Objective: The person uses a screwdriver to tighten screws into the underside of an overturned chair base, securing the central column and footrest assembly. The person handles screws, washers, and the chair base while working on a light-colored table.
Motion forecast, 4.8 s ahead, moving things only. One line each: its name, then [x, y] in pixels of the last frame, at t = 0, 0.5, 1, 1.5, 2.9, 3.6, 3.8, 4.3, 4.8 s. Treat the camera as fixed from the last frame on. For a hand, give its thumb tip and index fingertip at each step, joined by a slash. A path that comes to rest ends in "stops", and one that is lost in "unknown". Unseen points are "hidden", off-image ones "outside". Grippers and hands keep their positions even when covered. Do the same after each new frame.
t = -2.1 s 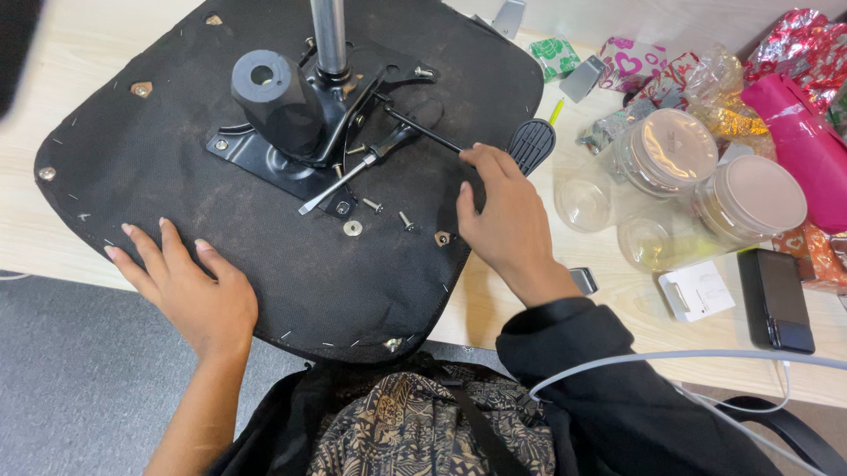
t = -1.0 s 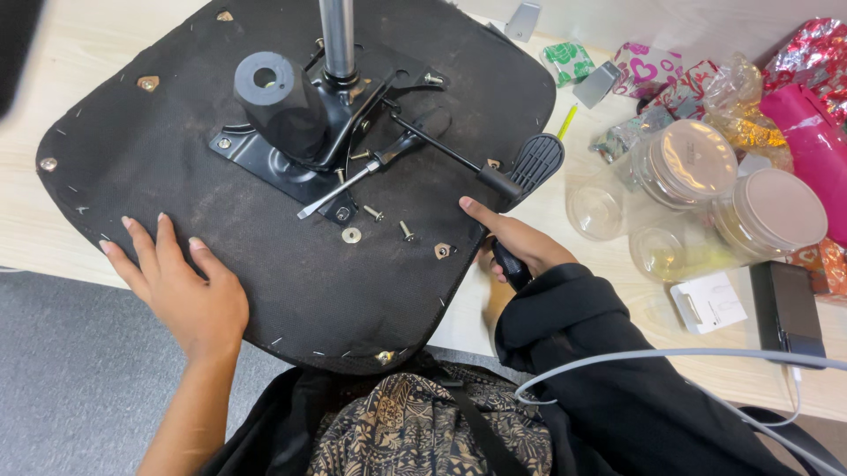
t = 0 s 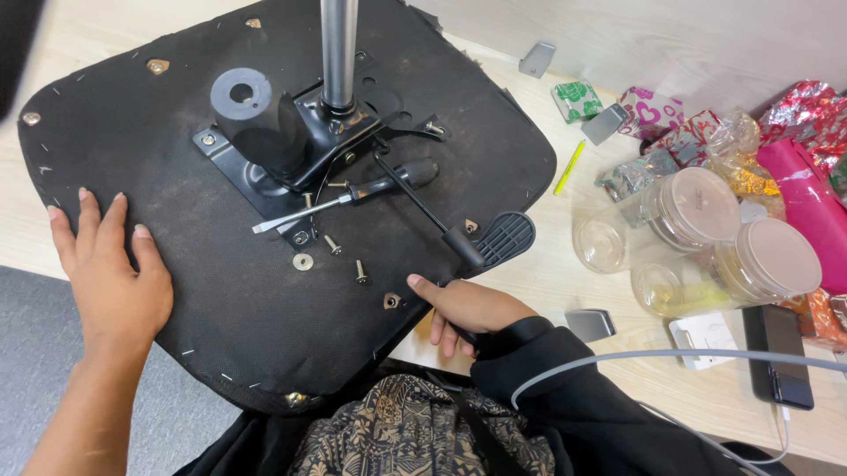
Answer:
large screwdriver with black ribbed handle: [468, 336] [479, 321] [577, 167] [479, 129] [432, 160] [452, 150] [445, 148] [470, 169] [508, 206]
silver screw: [332, 245] [332, 245] [332, 245] [332, 245] [332, 245] [332, 245] [342, 254] [365, 276] [385, 296]
left hand: [140, 235]/[121, 201] [163, 240]/[151, 208] [302, 217]/[298, 186] [354, 235]/[321, 193] [326, 223]/[314, 207] [359, 279]/[353, 249] [361, 267]/[356, 255] [365, 261]/[370, 249] [372, 273]/[377, 254]
right hand: [412, 278]/[442, 342] [369, 222]/[408, 295] outside/[550, 79] outside/[493, 33] [375, 140]/[390, 150] [405, 132]/[414, 131] [392, 131]/[403, 133] [420, 141]/[432, 141] [496, 175]/[494, 188]

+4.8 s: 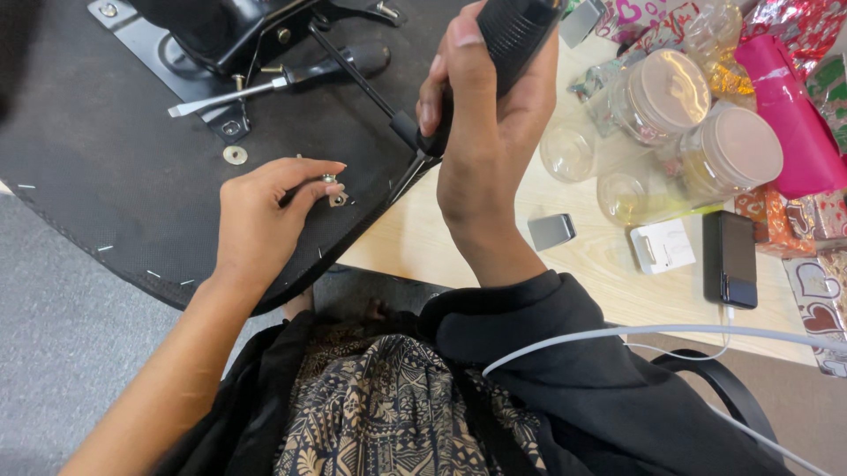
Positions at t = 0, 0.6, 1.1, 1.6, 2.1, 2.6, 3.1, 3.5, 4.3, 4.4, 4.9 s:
large screwdriver with black ribbed handle: [479, 79] [463, 68] [432, 69] [428, 69] [407, 75] [391, 74] [412, 71] [414, 72] [396, 80] [394, 77] [380, 88]
silver screw: [328, 180] [339, 204] [354, 206] [358, 205] [356, 202] [350, 204] [347, 208] [344, 203] stops
left hand: [329, 183]/[334, 162] [332, 210]/[342, 193] [350, 215]/[355, 197] [354, 217]/[352, 200] [356, 216]/[351, 195] [356, 219]/[349, 201] [361, 229]/[346, 197] [358, 221]/[345, 196] [352, 219]/[342, 199] [351, 218]/[342, 197] [341, 217]/[338, 198]
right hand: [466, 34]/[463, 58] [437, 37]/[439, 45] [391, 43]/[406, 39] [390, 43]/[404, 29] [362, 53]/[379, 51] [348, 59]/[365, 57] [377, 53]/[387, 50] [384, 59]/[389, 54] [366, 76]/[368, 66] [361, 78]/[368, 67] [325, 101]/[363, 63]

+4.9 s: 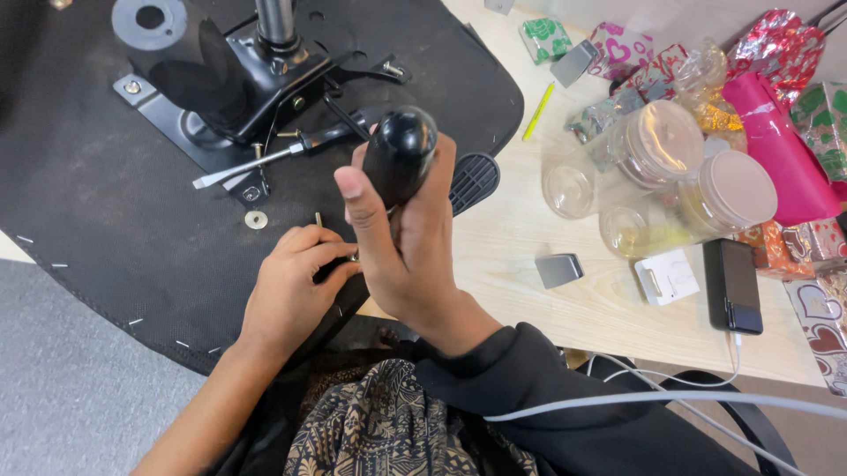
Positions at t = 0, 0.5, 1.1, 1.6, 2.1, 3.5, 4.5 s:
large screwdriver with black ribbed handle: [394, 165] [392, 189] [409, 187] [417, 189] [422, 182] [382, 211] [385, 213]
silver screw: [355, 258] [362, 260] [369, 263] [379, 268] stops
left hand: [354, 267]/[350, 249] [362, 270]/[357, 253] [369, 260]/[356, 244] [392, 269]/[367, 206] [396, 243]/[371, 224] [378, 266]/[368, 223] [394, 255]/[385, 174]
right hand: [347, 180]/[379, 143] [346, 215]/[359, 203] [361, 203]/[375, 172] [398, 225]/[426, 150] [436, 224]/[483, 106] [390, 236]/[411, 173] [391, 221]/[390, 179]

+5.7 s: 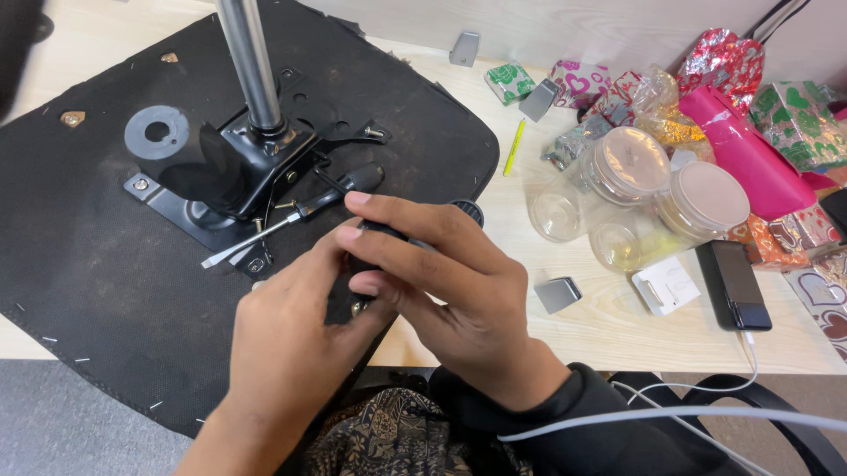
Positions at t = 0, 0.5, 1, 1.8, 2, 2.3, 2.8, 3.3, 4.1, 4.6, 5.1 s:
left hand: [394, 287]/[357, 226] [381, 295]/[356, 279] [392, 282]/[362, 249] [387, 294]/[360, 270] [377, 302]/[356, 250] [382, 303]/[354, 255] [390, 299]/[364, 258] [383, 298]/[353, 241] [390, 295]/[352, 229] [383, 289]/[348, 229] [386, 282]/[356, 215]
right hand: [353, 282]/[351, 233] [394, 271]/[322, 223] [329, 291]/[343, 217] [336, 303]/[343, 242] [370, 283]/[341, 229] [354, 302]/[354, 251] [388, 272]/[359, 216] [359, 283]/[360, 233] [365, 279]/[355, 235] [384, 262]/[352, 219] [374, 263]/[351, 218]

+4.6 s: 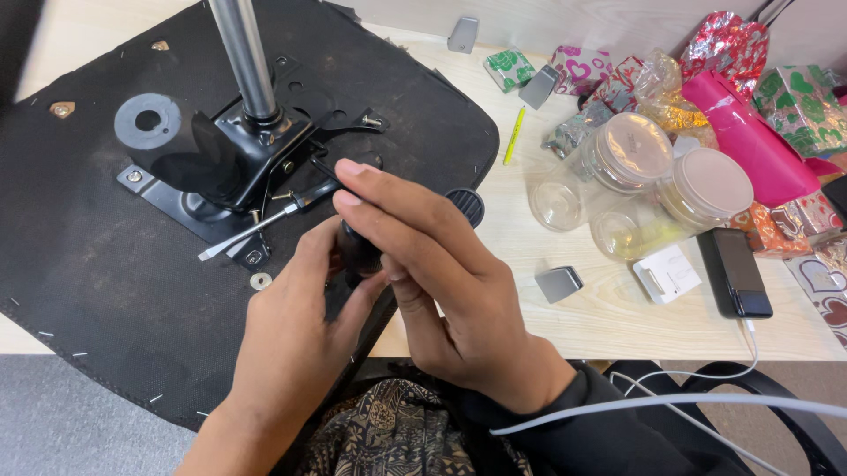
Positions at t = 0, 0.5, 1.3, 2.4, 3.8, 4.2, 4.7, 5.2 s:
large screwdriver with black ribbed handle: [357, 251] [369, 238] [369, 258] [358, 251] [341, 244] [348, 254] [355, 262] [355, 258]
left hand: [382, 278]/[346, 217] [385, 271]/[354, 202] [387, 300]/[365, 237] [376, 288]/[359, 228] [370, 278]/[323, 214] [373, 297]/[349, 209] [388, 299]/[348, 219] [387, 292]/[347, 217]
right hand: [383, 250]/[350, 205] [373, 251]/[349, 204] [340, 287]/[343, 229] [380, 267]/[340, 222] [365, 281]/[315, 243] [332, 300]/[320, 253] [370, 281]/[337, 230] [387, 282]/[350, 228]

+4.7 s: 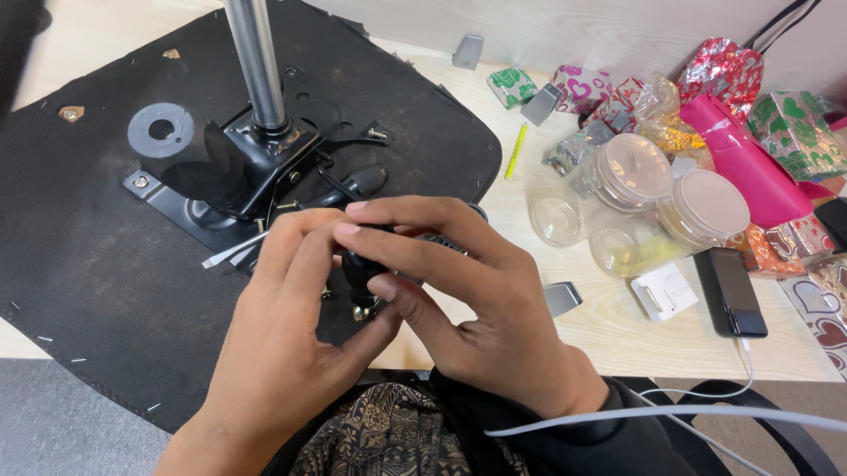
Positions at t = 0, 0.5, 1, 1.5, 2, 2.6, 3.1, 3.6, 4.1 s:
large screwdriver with black ribbed handle: [364, 267] [364, 264] [369, 271] [367, 266] [375, 259] [374, 267] [377, 269] [387, 271] [396, 262]
left hand: [393, 304]/[357, 226] [392, 298]/[356, 224] [396, 292]/[340, 222] [388, 305]/[371, 216] [394, 294]/[360, 217] [390, 301]/[364, 229] [398, 298]/[361, 231] [411, 317]/[374, 235] [405, 301]/[344, 213]
right hand: [378, 286]/[349, 236] [395, 287]/[363, 235] [343, 320]/[354, 231] [347, 301]/[350, 238] [377, 275]/[378, 214] [388, 279]/[359, 233] [347, 313]/[370, 231] [359, 303]/[383, 237] [387, 289]/[351, 250]

